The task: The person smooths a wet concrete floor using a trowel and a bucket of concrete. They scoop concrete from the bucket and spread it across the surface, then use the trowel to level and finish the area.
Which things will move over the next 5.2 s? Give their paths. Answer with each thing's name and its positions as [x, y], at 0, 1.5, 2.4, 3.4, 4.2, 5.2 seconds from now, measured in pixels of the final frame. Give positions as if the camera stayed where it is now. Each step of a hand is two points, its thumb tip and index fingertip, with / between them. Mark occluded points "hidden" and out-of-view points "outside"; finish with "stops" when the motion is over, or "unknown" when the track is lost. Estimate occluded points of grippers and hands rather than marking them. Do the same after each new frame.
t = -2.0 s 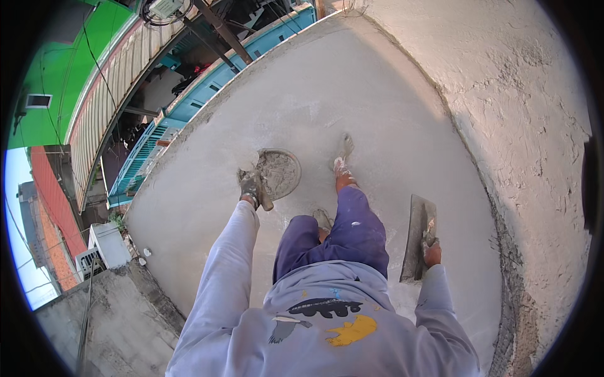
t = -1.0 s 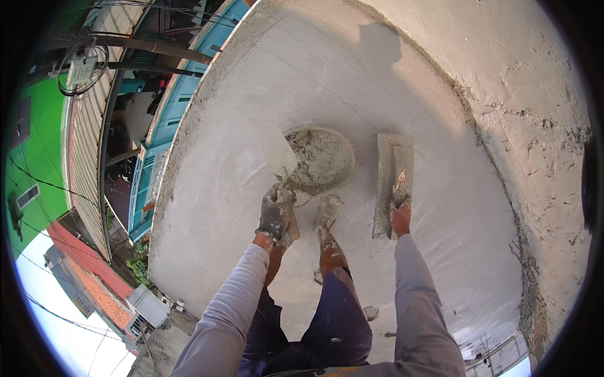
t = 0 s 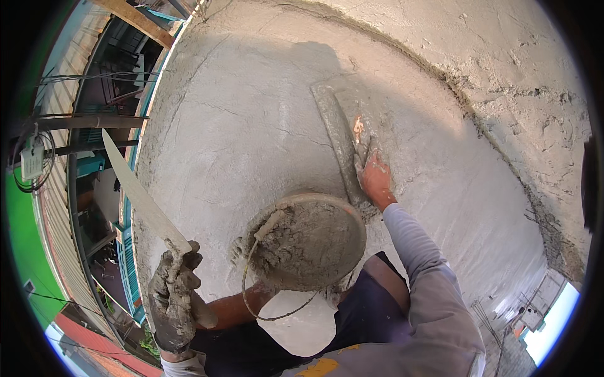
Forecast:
round bucket of concrete with wire handle: [306, 241] [306, 241] [306, 241] [306, 241] [315, 243] [300, 228]
long rectangular concrete float: [347, 139] [328, 63] [360, 139] [410, 189] hidden [432, 269]
pointed trowel with wooden handle: [151, 209] [127, 249] [168, 163] [179, 176] [399, 223] [432, 202]
left hand: [185, 278]/[184, 252] [158, 284]/[159, 260] [187, 245]/[190, 215] [196, 262]/[199, 226] [313, 243]/[328, 208] [248, 244]/[253, 216]
right hand: [358, 160]/[375, 145] [350, 64]/[359, 43] [370, 147]/[379, 127] [411, 212]/[432, 200] [414, 270]/[423, 242] [441, 239]/[455, 218]

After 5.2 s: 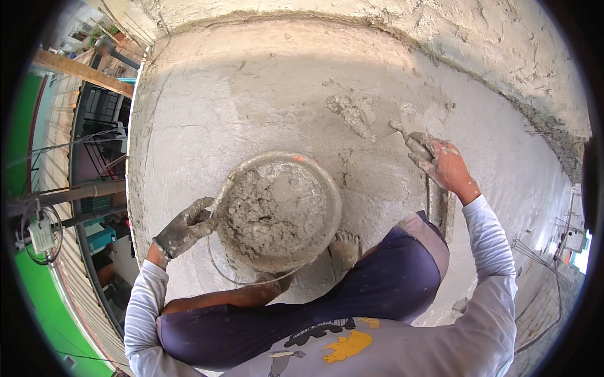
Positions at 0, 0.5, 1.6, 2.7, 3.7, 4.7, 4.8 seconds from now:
long rectangular concrete float: [440, 203] [440, 203] [440, 203] [440, 203] [418, 148] [320, 81] [308, 83]
pointed trowel with wooden handle: [387, 127] [306, 191] [282, 50] [278, 166] [121, 186] [157, 254] [158, 251]
left hand: [213, 225]/[216, 202] [219, 218]/[220, 218] [227, 220]/[230, 212] [218, 230]/[222, 230] [145, 205]/[148, 210] [166, 265]/[171, 268] [166, 262]/[170, 266]
right hand: [416, 158]/[422, 133] [371, 217]/[360, 193] [320, 78]/[323, 56] [352, 185]/[339, 150] [421, 152]/[438, 145] [329, 82]/[346, 68] [320, 82]/[334, 62]

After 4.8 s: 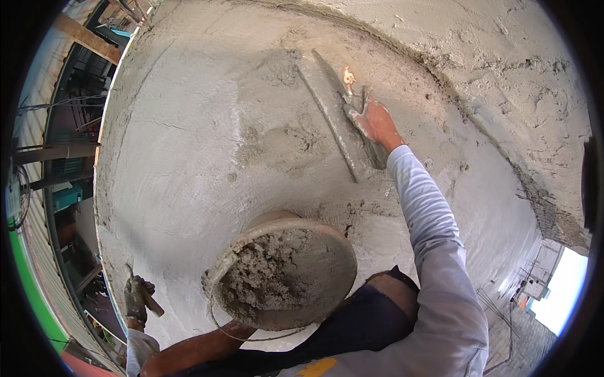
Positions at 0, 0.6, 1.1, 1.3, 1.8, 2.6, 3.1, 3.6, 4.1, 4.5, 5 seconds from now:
long rectangular concrete float: [340, 111] [381, 72] [442, 118] [362, 66] [330, 77] [245, 72] [241, 104] [247, 122] [227, 139] [194, 127] [186, 131]
pointed trowel with wooden handle: [126, 264] [132, 345] [135, 342] [93, 285] [134, 297] [143, 296] [123, 269] [130, 262] [136, 277] [136, 279] [134, 271]
left hand: [135, 279]/[140, 282] [152, 316]/[155, 319] [153, 303]/[156, 307] [135, 296]/[138, 300] [151, 314]/[154, 316] [161, 314]/[165, 315] [148, 292]/[153, 292] [151, 287]/[156, 285] [159, 298]/[163, 298] [159, 300]/[164, 301] [155, 294]/[159, 294]
right hand: [352, 112]/[372, 92] [401, 80]/[403, 56] [459, 134]/[468, 115] [396, 90]/[400, 70] [356, 82]/[366, 56] [275, 73]/[286, 42] [283, 102]/[290, 68] [272, 125]/[292, 92] [258, 139]/[268, 103] [231, 117]/[237, 83] [226, 127]/[225, 94]

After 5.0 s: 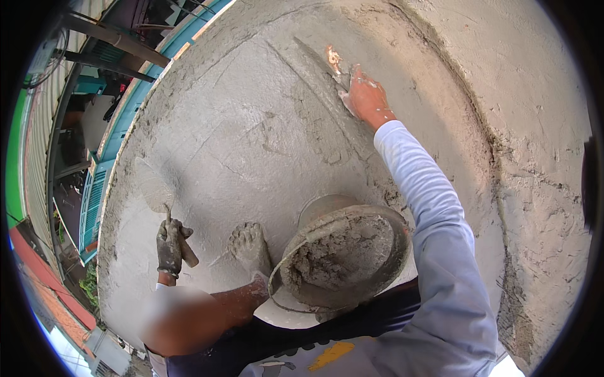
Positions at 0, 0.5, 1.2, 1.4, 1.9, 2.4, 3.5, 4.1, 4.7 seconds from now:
long rectangular concrete float: [323, 90] [342, 110] [396, 132] [397, 134] [391, 195] [449, 242] [445, 254] [454, 205] [450, 174]
pointed trowel with wooden handle: [158, 190] [159, 172] [166, 188] [166, 171] [215, 148] [225, 137] hidden [168, 170] [159, 165]
left hand: [171, 226]/[175, 228] [174, 206]/[179, 208] [175, 214]/[177, 217] [173, 201]/[174, 203] [204, 183]/[204, 183] [210, 179]/[209, 173] [208, 166]/[201, 161] [172, 192]/[169, 196] [166, 198]/[168, 202]
right hand: [345, 106]/[357, 80] [362, 123]/[377, 98] [409, 146]/[429, 132] [413, 148]/[429, 135] [391, 224]/[410, 208] [447, 252]/[461, 255] [447, 261]/[453, 267] [462, 205]/[463, 213] [449, 175]/[463, 179]

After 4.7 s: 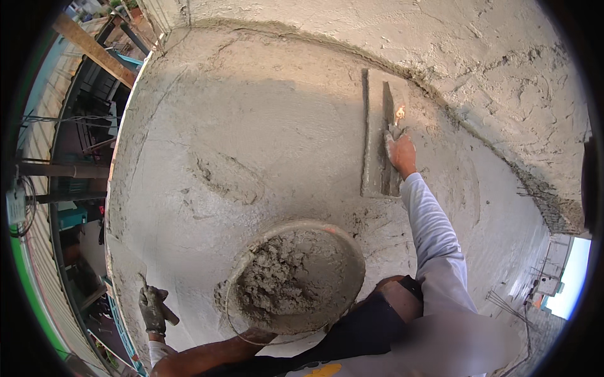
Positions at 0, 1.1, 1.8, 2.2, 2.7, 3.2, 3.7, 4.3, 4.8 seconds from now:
long rectangular concrete float: [385, 134] [211, 94] [193, 120] [187, 127] [161, 106] [164, 153] [169, 148] [206, 193] [176, 184]
pointed trowel with wooden handle: [135, 268] [131, 283] [134, 275] [138, 274] [150, 259] [178, 280] [169, 318] [134, 331] [152, 325]
left hand: [151, 289]/[155, 292] [153, 301]/[158, 302] [156, 292]/[162, 290] [163, 292]/[165, 289] [176, 285]/[175, 279] [205, 302]/[202, 296] [195, 339]/[196, 335] [156, 355]/[165, 355] [180, 363]/[187, 359]
right hand: [382, 135]/[402, 128] [211, 93]/[225, 72] [195, 116]/[200, 87] [184, 127]/[188, 96] [168, 118]/[165, 89] [171, 145]/[162, 119] [179, 151]/[177, 118] [205, 189]/[222, 170] [171, 196]/[193, 181]

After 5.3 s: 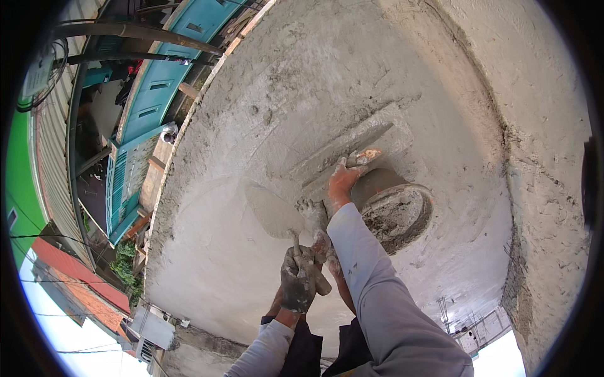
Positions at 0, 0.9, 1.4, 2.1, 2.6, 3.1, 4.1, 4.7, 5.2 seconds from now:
round bucket of concrete with wire handle: [394, 212] [394, 212] [394, 212] [414, 248] [411, 293] [414, 307] hidden hidden hidden
long rectangular concrete float: [349, 151] [354, 130] [373, 97] [373, 97] [373, 97] [373, 97] [373, 50] [405, 33] [406, 39]
pointed trowel with wooden handle: [277, 214] [278, 218] [264, 230] [219, 280] [186, 307] [295, 220] [141, 122] [127, 129] [136, 146]
left hand: [311, 258]/[309, 255] [316, 260]/[315, 258] [304, 263]/[303, 261] [255, 307]/[254, 302] [222, 331]/[232, 319] [313, 277]/[319, 263] [179, 170]/[194, 157] [166, 188]/[187, 170] [176, 203]/[193, 186]
right hand: [337, 158]/[360, 155] [353, 131]/[371, 131] [360, 206]/[384, 182] [393, 286]/[398, 274] [405, 314]/[403, 312] [342, 263]/[356, 242] [379, 44]/[406, 36] [409, 35]/[424, 26] [415, 46]/[428, 34]

